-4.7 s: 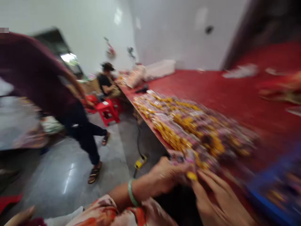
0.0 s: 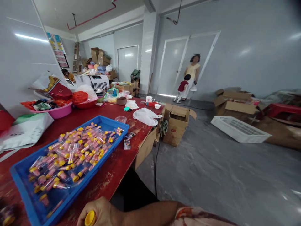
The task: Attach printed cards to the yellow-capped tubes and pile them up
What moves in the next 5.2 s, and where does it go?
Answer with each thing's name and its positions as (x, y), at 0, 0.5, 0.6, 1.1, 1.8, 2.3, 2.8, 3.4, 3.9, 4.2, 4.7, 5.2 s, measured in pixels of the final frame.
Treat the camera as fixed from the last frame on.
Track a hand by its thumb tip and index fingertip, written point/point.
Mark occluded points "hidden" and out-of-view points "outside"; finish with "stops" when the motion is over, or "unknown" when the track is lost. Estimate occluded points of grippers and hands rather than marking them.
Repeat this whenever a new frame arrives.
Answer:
stack of printed cards: hidden hidden hidden outside (91, 206) (97, 193) (100, 188) (105, 184) (108, 182) (109, 180) (112, 178) (112, 179)
yellow-capped tube: hidden hidden (92, 216) (98, 209) (117, 184) (127, 183) (129, 182) (129, 175) (140, 172) (138, 175) (141, 179) (137, 183)

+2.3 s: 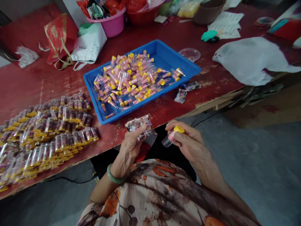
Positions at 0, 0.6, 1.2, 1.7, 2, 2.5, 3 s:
stack of printed cards: (137, 124) (141, 122) (145, 120) (149, 120) (151, 120) (155, 120) (155, 122)
yellow-capped tube: (173, 136) (176, 135) (181, 131) (202, 137) (195, 138) (197, 144) (188, 144)
left hand: (146, 125)/(143, 124) (152, 123)/(147, 121) (155, 122)/(153, 116) unknown
right hand: (172, 133)/(168, 130) (176, 136)/(176, 132) (179, 136)/(184, 131) (194, 144)/(200, 135) (184, 142)/(194, 138) (194, 145)/(202, 142) (182, 145)/(192, 143)

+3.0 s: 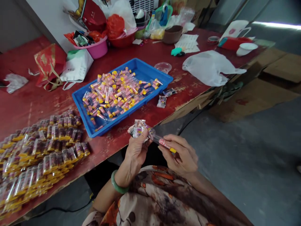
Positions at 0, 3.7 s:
yellow-capped tube: (165, 144) (168, 155)
right hand: (162, 146)/(165, 143) (173, 145)/(169, 148)

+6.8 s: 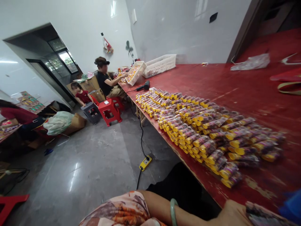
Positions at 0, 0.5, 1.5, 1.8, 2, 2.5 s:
stack of printed cards: hidden (241, 188) (270, 207) (295, 221) outside outside

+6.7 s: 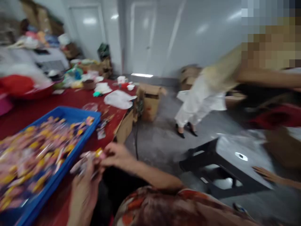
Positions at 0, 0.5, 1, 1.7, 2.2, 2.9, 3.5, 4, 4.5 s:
stack of printed cards: (82, 164) (106, 154) (100, 150) (106, 150) (105, 151) (106, 151) (109, 148) (121, 148) (112, 158)
yellow-capped tube: (100, 154) (127, 141) (132, 134) (134, 142) (129, 150) (126, 153) (124, 149) (133, 143) (122, 150)
printed card sleeve: hidden (113, 147) (121, 147) (115, 150) (114, 147) (116, 148) (118, 141) (132, 140) (121, 148)
left hand: (99, 151)/(100, 151) (113, 151)/(118, 155) (108, 147)/(110, 151) (115, 146)/(113, 150) (113, 143)/(112, 153) (114, 145)/(113, 151) (121, 143)/(120, 147) (139, 149)/(131, 152) (124, 155)/(122, 159)
right hand: (100, 166)/(105, 158) (116, 149)/(119, 142) (123, 142)/(124, 137) (132, 143)/(129, 141) (128, 155)/(131, 149) (126, 158)/(126, 152) (128, 161)/(126, 150) (136, 153)/(139, 148) (129, 156)/(126, 155)

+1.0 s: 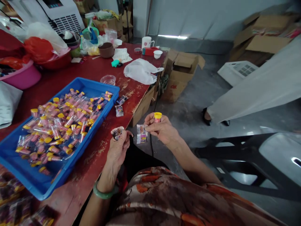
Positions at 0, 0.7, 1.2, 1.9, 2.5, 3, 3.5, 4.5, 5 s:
stack of printed cards: (118, 132) (124, 134) (123, 135) (124, 135) (128, 134) (144, 138) (132, 148) (93, 177) outside
yellow-capped tube: (157, 120) (160, 131) (153, 141) (148, 143) (146, 138) (160, 134) (145, 141) (102, 160) outside
printed card sleeve: (142, 134) (135, 135) (133, 132) (136, 134) (139, 127) (159, 131) (144, 138) (100, 158) outside
left hand: (127, 131)/(129, 135) (136, 132)/(132, 134) (133, 129)/(130, 137) (134, 131)/(131, 135) (143, 130)/(140, 133) (169, 145)/(154, 143) (148, 150)/(143, 149) (104, 171)/(109, 173) unknown
right hand: (145, 129)/(146, 121) (157, 133)/(152, 128) (150, 145)/(155, 140) (147, 147)/(149, 143) (151, 153)/(149, 140) (164, 149)/(169, 144) (152, 149)/(151, 150) (118, 166)/(113, 171) unknown

